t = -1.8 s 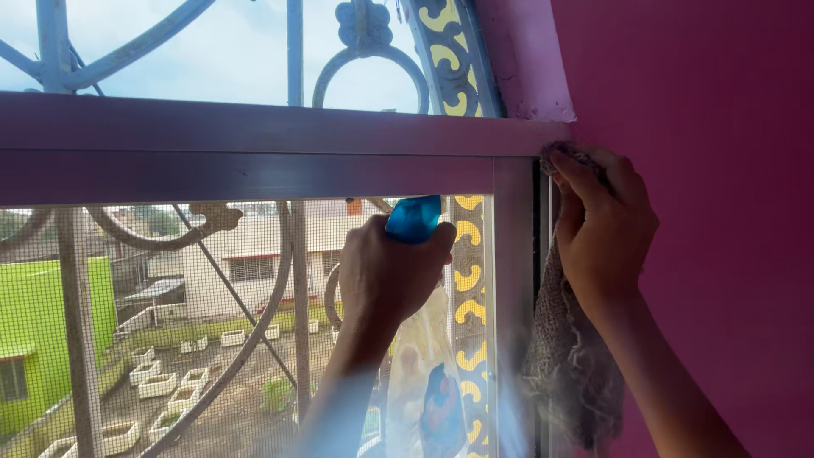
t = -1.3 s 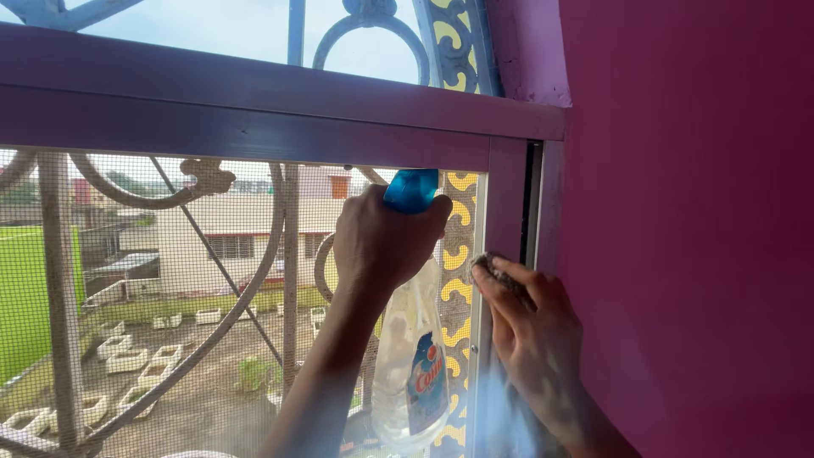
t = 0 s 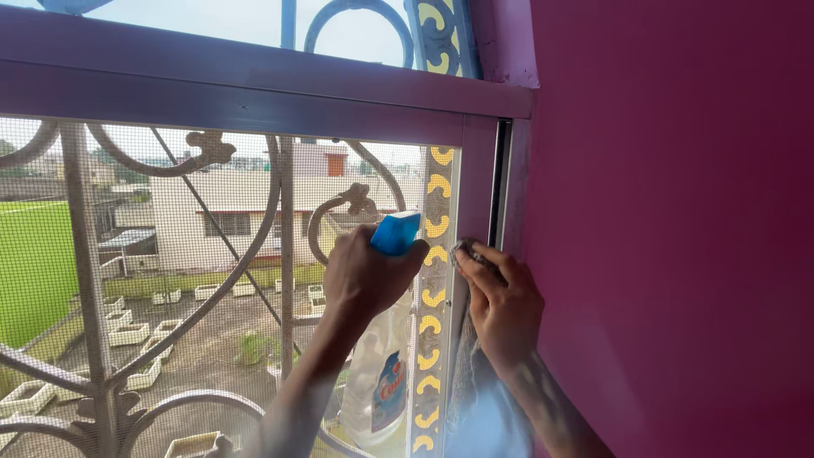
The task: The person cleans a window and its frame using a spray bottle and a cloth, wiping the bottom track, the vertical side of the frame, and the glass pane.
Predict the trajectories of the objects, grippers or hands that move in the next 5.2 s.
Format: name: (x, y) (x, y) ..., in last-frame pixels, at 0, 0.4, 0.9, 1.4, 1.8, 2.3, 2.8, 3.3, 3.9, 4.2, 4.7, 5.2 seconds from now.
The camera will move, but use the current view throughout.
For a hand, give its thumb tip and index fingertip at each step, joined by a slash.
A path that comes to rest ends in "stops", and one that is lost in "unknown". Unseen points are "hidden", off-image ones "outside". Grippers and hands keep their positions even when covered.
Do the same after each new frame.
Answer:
clear spray bottle with blue nozzle: (382, 333) (388, 334) (389, 337) (389, 333) (387, 332) (393, 338) (389, 336) (392, 337) (382, 357) (394, 417) (398, 427) (380, 457)
frayed grey-brown cloth: (481, 363) (495, 277) (488, 323) (472, 356) (472, 351) (477, 299) (475, 366) (483, 365) (482, 347) (473, 386) (461, 446) (486, 377)
left hand: (423, 245)/(401, 268) (420, 248)/(397, 275) (424, 246)/(402, 268) (426, 244)/(397, 261) (425, 241)/(399, 255) (428, 245)/(403, 266) (428, 245)/(404, 263) (425, 248)/(401, 270) (427, 269)/(406, 282) (437, 336)/(422, 343) (436, 342)/(421, 347) (412, 372)/(392, 384)
right hand: (464, 270)/(459, 251) (474, 144)/(475, 132) (474, 212)/(468, 196) (464, 256)/(450, 223) (455, 235)/(450, 211) (465, 163)/(458, 151) (458, 262)/(452, 246) (465, 262)/(459, 244) (461, 232)/(458, 218) (461, 288)/(458, 273) (461, 385)/(451, 367) (461, 267)/(456, 252)

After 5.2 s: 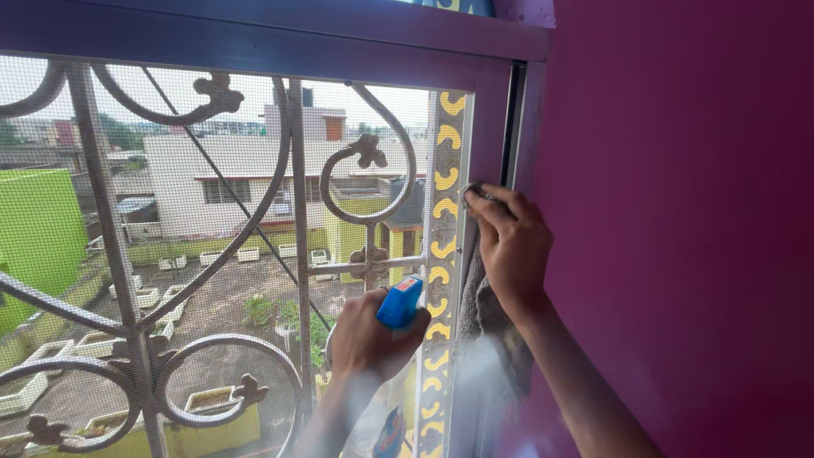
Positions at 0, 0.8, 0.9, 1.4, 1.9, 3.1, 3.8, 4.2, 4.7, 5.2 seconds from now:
clear spray bottle with blue nozzle: (389, 388) (397, 425) (401, 434) outside outside outside outside outside outside outside
frayed grey-brown cloth: (493, 318) (479, 406) (480, 416) (490, 439) (477, 405) outside outside outside outside outside
left hand: (421, 312)/(401, 324) (422, 381)/(405, 371) (425, 390)/(407, 371) (428, 403)/(410, 412) (428, 410)/(408, 418) outside outside outside outside outside
right hand: (472, 212)/(468, 196) (480, 369)/(464, 346) (482, 375)/(465, 361) (486, 396)/(472, 369) (475, 336)/(465, 314) (470, 438)/(460, 413) outside outside outside outside

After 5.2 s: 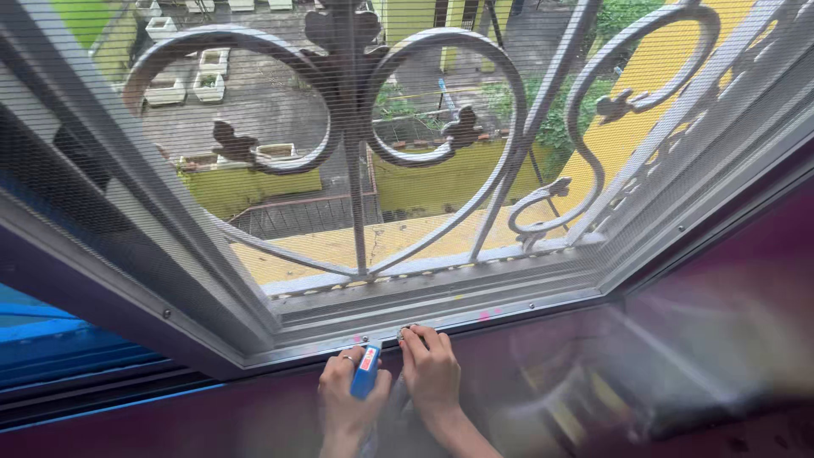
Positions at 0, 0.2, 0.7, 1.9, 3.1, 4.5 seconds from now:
clear spray bottle with blue nozzle: (365, 387) (318, 400) (241, 421) (212, 441) (253, 440) (250, 435)
frayed grey-brown cloth: (404, 388) (377, 379) (306, 386) (292, 396) (339, 392) (307, 391)
left hand: (380, 370)/(368, 357) (333, 381)/(324, 372) (256, 391)/(250, 388) (222, 403)/(212, 395) (273, 404)/(257, 407) (267, 421)/(264, 408)
right hand: (403, 343)/(404, 328) (370, 347)/(370, 335) (291, 365)/(292, 356) (280, 387)/(276, 377) (327, 373)/(326, 363) (307, 386)/(304, 378)

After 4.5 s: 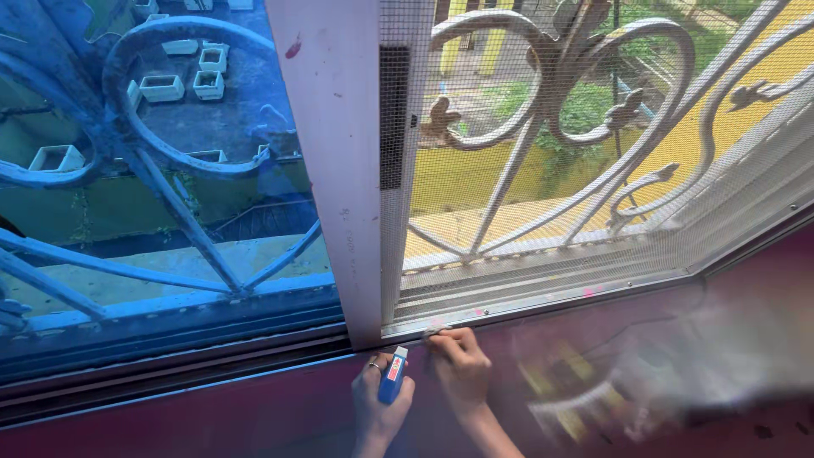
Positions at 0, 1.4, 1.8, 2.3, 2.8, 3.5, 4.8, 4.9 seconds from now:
clear spray bottle with blue nozzle: (390, 388) (472, 334) (473, 328) (470, 326) (471, 328) (465, 327) (460, 331) (460, 331)
frayed grey-brown cloth: (436, 350) (502, 324) (510, 322) (559, 307) (535, 312) (609, 296) (546, 308) (557, 307)
left hand: (404, 376)/(399, 365) (482, 319)/(475, 309) (479, 311)/(479, 303) (478, 307)/(478, 298) (476, 312)/(478, 303) (473, 314)/(475, 304) (469, 319)/(472, 309) (470, 319)/(472, 310)
right hand: (435, 345)/(433, 338) (495, 309)/(494, 293) (516, 312)/(508, 289) (563, 290)/(566, 273) (538, 300)/(534, 284) (610, 286)/(619, 274) (545, 303)/(552, 294) (558, 300)/(566, 289)

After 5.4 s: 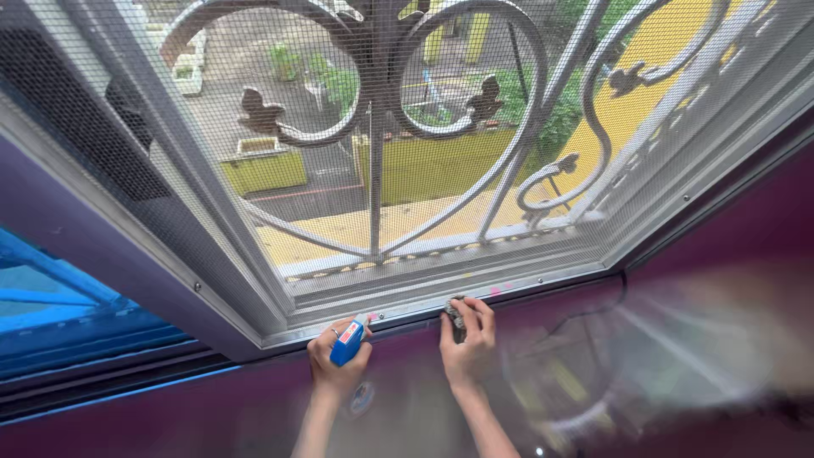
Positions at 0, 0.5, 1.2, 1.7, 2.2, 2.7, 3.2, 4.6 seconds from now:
clear spray bottle with blue nozzle: (351, 360) (349, 351) (468, 344) (532, 316) (549, 314) (559, 317) (557, 312) (489, 350)
frayed grey-brown cloth: (454, 324) (405, 322) (546, 308) (584, 292) (601, 286) (557, 291) (615, 288) (518, 318)
left hand: (363, 341)/(364, 330) (362, 339)/(363, 325) (488, 332)/(478, 325) (556, 302)/(537, 297) (575, 306)/(553, 299) (583, 309)/(566, 304) (586, 304)/(566, 301) (508, 329)/(494, 331)
right hand: (445, 316)/(453, 302) (401, 329)/(402, 306) (545, 309)/(546, 288) (583, 292)/(584, 272) (604, 285)/(603, 272) (558, 305)/(556, 284) (613, 276)/(622, 269) (518, 309)/(519, 290)

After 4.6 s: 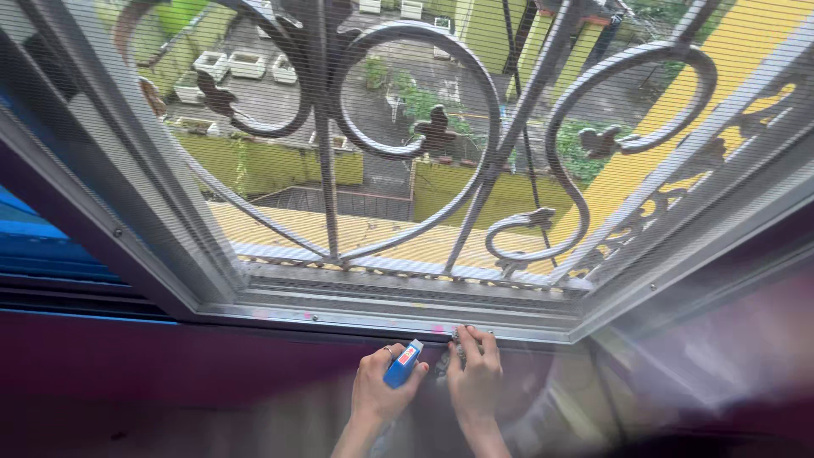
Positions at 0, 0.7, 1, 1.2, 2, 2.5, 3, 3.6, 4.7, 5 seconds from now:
clear spray bottle with blue nozzle: (397, 379) (287, 358) (301, 333) (346, 315) outside outside outside outside outside outside
frayed grey-brown cloth: (449, 356) (338, 348) (353, 349) (411, 335) outside outside outside outside outside outside
left hand: (424, 364)/(411, 361) (313, 347)/(306, 343) (327, 332)/(321, 322) (372, 319)/(368, 299) unknown
right hand: (453, 347)/(460, 327) (338, 337)/(348, 316) (365, 335)/(382, 315) (434, 324)/(456, 307) unknown

